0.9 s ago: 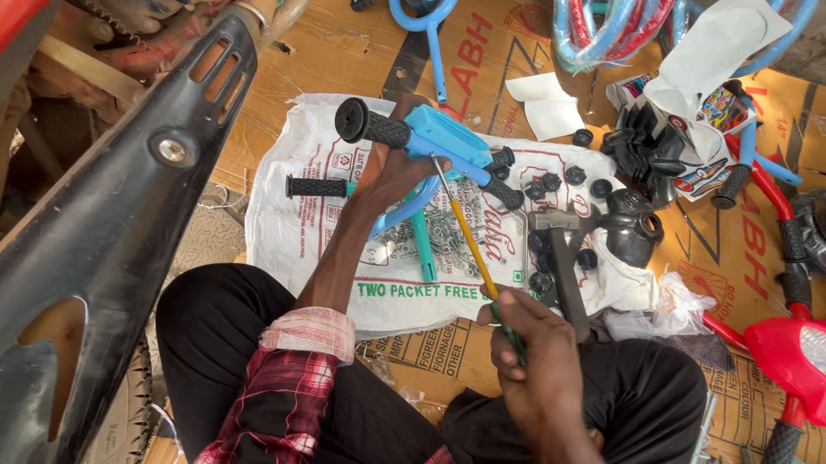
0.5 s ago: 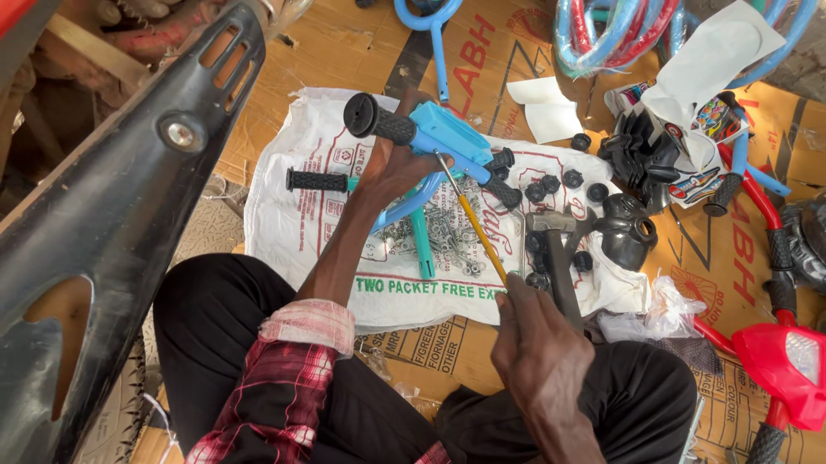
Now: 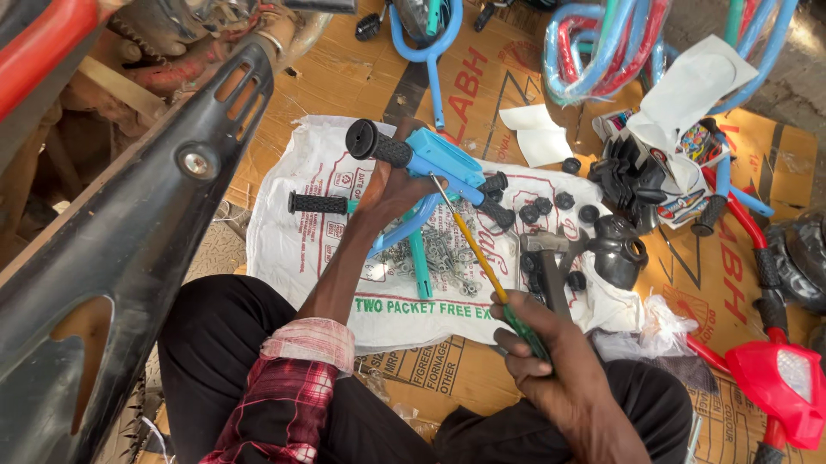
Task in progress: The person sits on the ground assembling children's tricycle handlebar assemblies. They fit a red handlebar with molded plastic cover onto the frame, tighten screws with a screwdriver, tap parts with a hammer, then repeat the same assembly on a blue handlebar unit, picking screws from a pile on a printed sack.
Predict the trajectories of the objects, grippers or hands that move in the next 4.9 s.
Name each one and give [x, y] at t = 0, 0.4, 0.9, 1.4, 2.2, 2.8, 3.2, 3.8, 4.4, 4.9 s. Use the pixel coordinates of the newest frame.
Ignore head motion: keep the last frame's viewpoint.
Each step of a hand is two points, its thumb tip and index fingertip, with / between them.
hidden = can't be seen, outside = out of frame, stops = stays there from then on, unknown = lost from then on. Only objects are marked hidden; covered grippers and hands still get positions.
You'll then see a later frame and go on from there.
yellow-shafted screwdriver with green handle: [490, 275] [486, 272] [496, 258] [498, 248] [498, 224] [501, 219] [501, 220] [509, 212] [508, 216] [511, 224]
right hand: [517, 302]/[504, 304] [500, 311]/[512, 294] [516, 293]/[520, 278] [530, 281]/[536, 264] [534, 261]/[533, 237] [542, 257]/[544, 227] [532, 260]/[535, 230] [541, 252]/[535, 221] [545, 272]/[534, 237] [551, 261]/[539, 230]

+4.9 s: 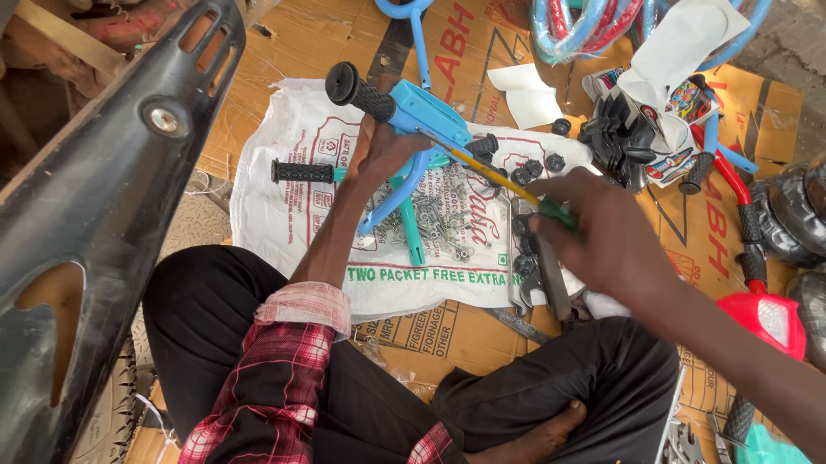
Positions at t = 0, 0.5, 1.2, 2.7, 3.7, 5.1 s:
blue tricycle handlebar with plastic cover and black grips: [423, 124] [421, 123] [418, 122] [415, 124] [415, 135] [412, 138]
yellow-shafted screwdriver with green handle: [505, 182] [502, 194] [496, 187] [486, 183] [538, 208] [515, 212]
left hand: [430, 140]/[413, 94] [432, 136]/[421, 92] [425, 140]/[406, 95] [424, 133]/[417, 108] [420, 135]/[406, 123] [420, 137]/[410, 124]
right hand: [546, 217]/[533, 186] [537, 215]/[520, 203] [536, 215]/[526, 195] [515, 221]/[513, 194] [559, 235]/[559, 212] [537, 242]/[534, 217]

